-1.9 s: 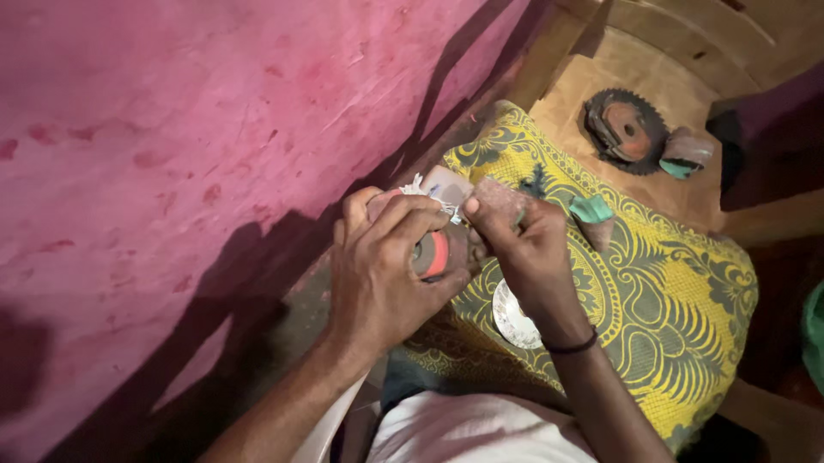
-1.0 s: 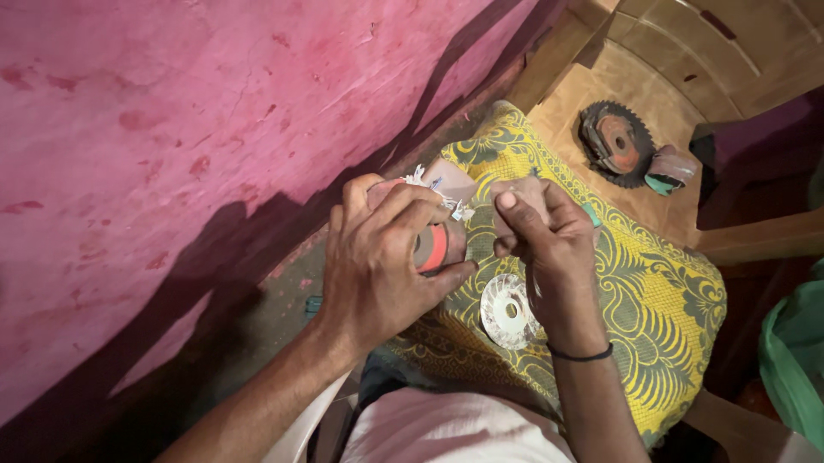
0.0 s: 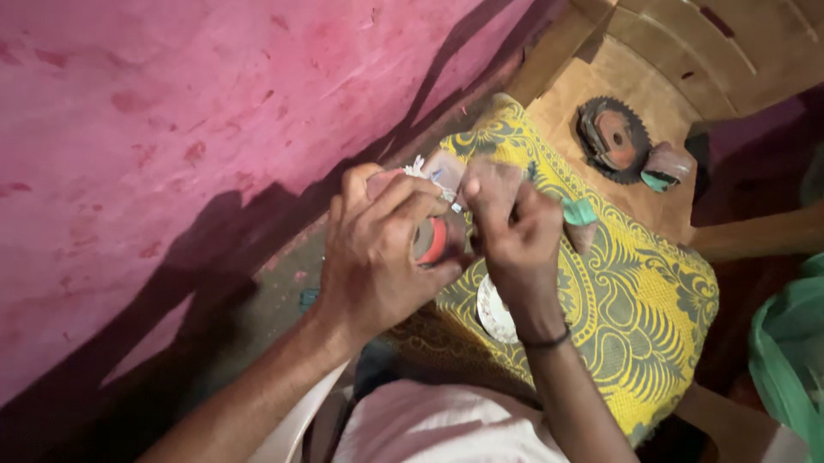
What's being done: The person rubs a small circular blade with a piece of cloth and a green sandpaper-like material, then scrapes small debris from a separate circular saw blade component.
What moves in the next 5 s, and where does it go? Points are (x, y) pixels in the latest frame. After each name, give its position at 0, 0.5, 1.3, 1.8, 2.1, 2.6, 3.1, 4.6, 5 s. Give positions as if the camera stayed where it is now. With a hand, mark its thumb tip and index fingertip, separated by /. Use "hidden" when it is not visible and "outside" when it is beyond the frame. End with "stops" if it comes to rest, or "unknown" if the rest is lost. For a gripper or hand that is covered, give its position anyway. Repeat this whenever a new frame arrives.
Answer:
red and gray circular cutter blade: (420, 238) (422, 236) (406, 232) (412, 254) (415, 257) stops
folded brown sandpaper piece: (493, 188) (492, 191) (527, 206) (482, 209) (476, 213) (481, 215) (480, 223) (477, 220) (475, 215)
left hand: (452, 266)/(442, 221) (448, 266)/(443, 210) (456, 255)/(416, 192) (445, 226)/(397, 207) (439, 220)/(413, 220) stops
right hand: (477, 187)/(472, 209) (474, 191)/(486, 211) (515, 208)/(506, 198) (470, 198)/(467, 184) (466, 201)/(466, 226) (468, 185)/(468, 217) (466, 189)/(462, 216) (461, 208)/(461, 216) (463, 204)/(458, 211)

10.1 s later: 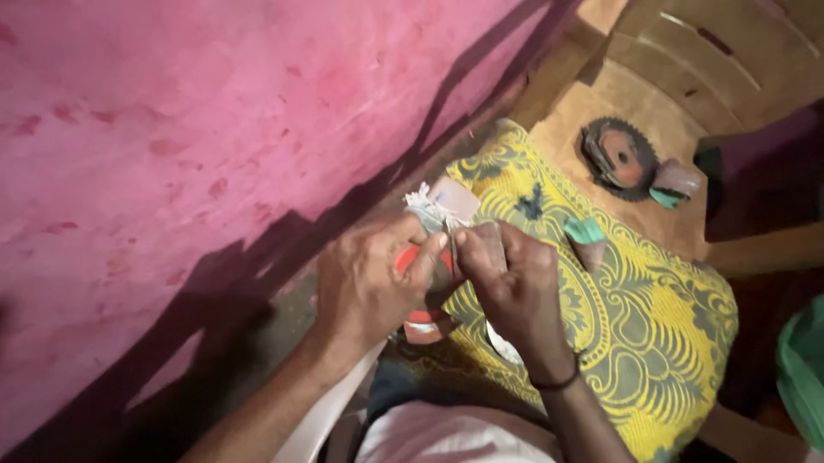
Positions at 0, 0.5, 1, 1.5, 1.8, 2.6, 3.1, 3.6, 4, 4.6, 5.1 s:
folded brown sandpaper piece: (479, 247) (478, 237) (474, 234) (480, 216) (526, 225) (488, 230) (490, 228) (489, 228) (492, 229) (485, 214) (485, 218)
right hand: (464, 217)/(463, 234) (462, 226)/(460, 217) (457, 223)/(464, 233) (463, 216)/(469, 240) (510, 222)/(506, 221) (468, 219)/(467, 230) (466, 215)/(469, 231) (464, 221)/(468, 231) (465, 207)/(465, 217) (463, 213)/(465, 232) (465, 214)/(468, 235)

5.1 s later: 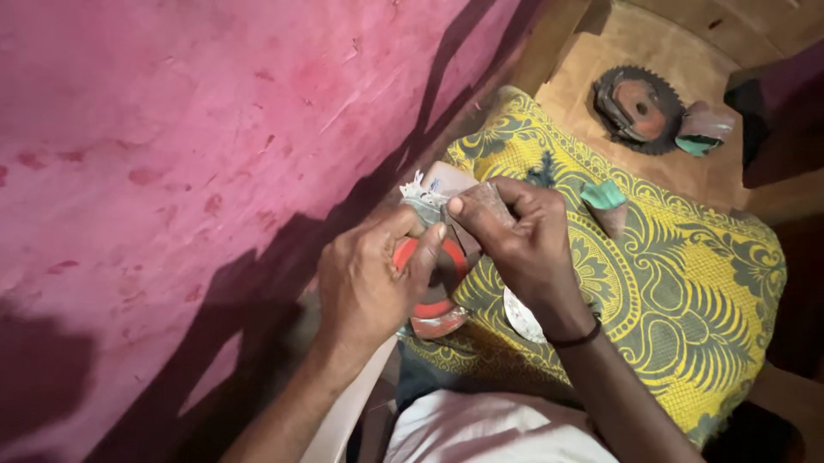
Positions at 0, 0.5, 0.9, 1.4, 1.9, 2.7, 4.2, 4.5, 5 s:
red and gray circular cutter blade: (427, 271) (430, 270) (435, 273) (434, 270) (433, 272) (432, 271) (473, 268) (461, 268) (464, 271)
folded brown sandpaper piece: (480, 211) (485, 212) (495, 223) (491, 213) (538, 212) (490, 237) (523, 231) (567, 219) (510, 237)
left hand: (446, 233)/(418, 246) (445, 229)/(421, 241) (447, 221)/(419, 234) (449, 228)/(423, 238) (447, 231)/(415, 245) (449, 230)/(426, 236) (431, 166)/(528, 186) (429, 170)/(513, 195) (451, 187)/(513, 207)
right hand: (458, 210)/(466, 230) (461, 215)/(464, 229) (462, 205)/(478, 227) (468, 209)/(482, 228) (523, 183)/(518, 176) (477, 226)/(469, 225) (509, 216)/(496, 209) (554, 198)/(545, 200) (489, 232)/(489, 213)

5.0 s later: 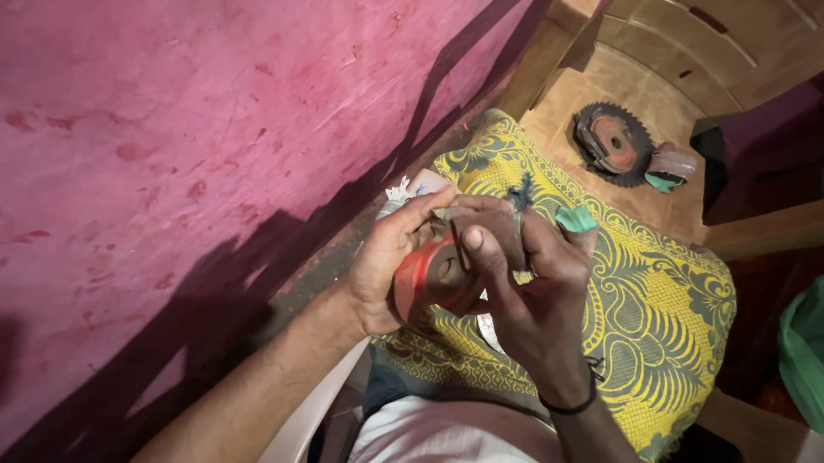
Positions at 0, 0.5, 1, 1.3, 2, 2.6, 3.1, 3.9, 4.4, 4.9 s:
folded brown sandpaper piece: (491, 239) (482, 232) (478, 228) (481, 236) (485, 230) (481, 238) (483, 232) (483, 233) (482, 235) (489, 237)
left hand: (437, 188)/(495, 212) (445, 196)/(492, 223) (441, 204)/(483, 223) (443, 191)/(483, 226) (443, 205)/(479, 228) (443, 204)/(486, 224) (448, 207)/(485, 224) (440, 207)/(484, 227) (440, 212)/(481, 229) (445, 208)/(490, 225)
right hand: (471, 232)/(472, 215) (467, 227)/(471, 222) (465, 219)/(496, 254) (468, 225)/(475, 222) (469, 224)/(492, 255) (467, 225)/(488, 251) (468, 227)/(502, 258) (467, 225)/(492, 245) (463, 224)/(491, 250) (465, 231)/(485, 248)

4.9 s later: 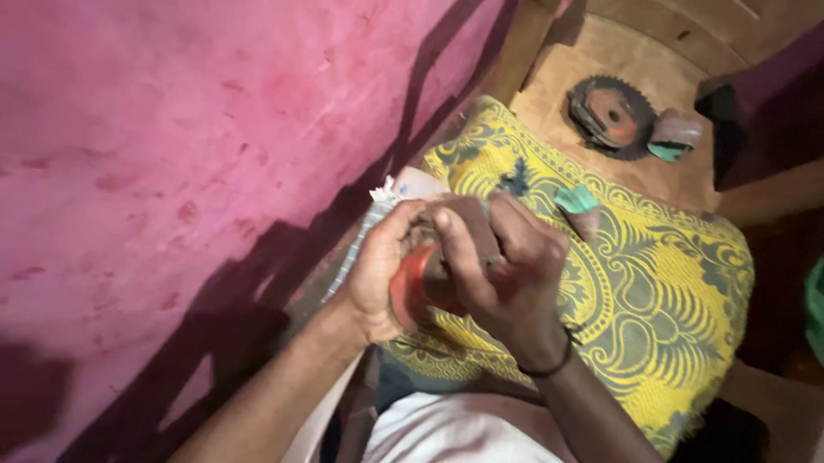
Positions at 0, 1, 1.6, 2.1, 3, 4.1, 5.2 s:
red and gray circular cutter blade: (434, 274) (438, 274) (438, 272) (443, 273) (459, 270) (453, 258) (523, 224)
folded brown sandpaper piece: (469, 226) (474, 239) (478, 232) (485, 234) (579, 214) (495, 226) (586, 193)
left hand: (426, 203)/(471, 214) (419, 194)/(466, 209) (425, 203)/(465, 217) (423, 198)/(467, 208) (425, 185)/(507, 199) (437, 180)/(486, 186) (513, 115)/(563, 103)
right hand: (443, 224)/(466, 238) (447, 211)/(459, 227) (431, 241)/(448, 215) (457, 224)/(460, 214) (580, 196)/(560, 198) (482, 251)/(494, 192) (589, 196)/(563, 173)

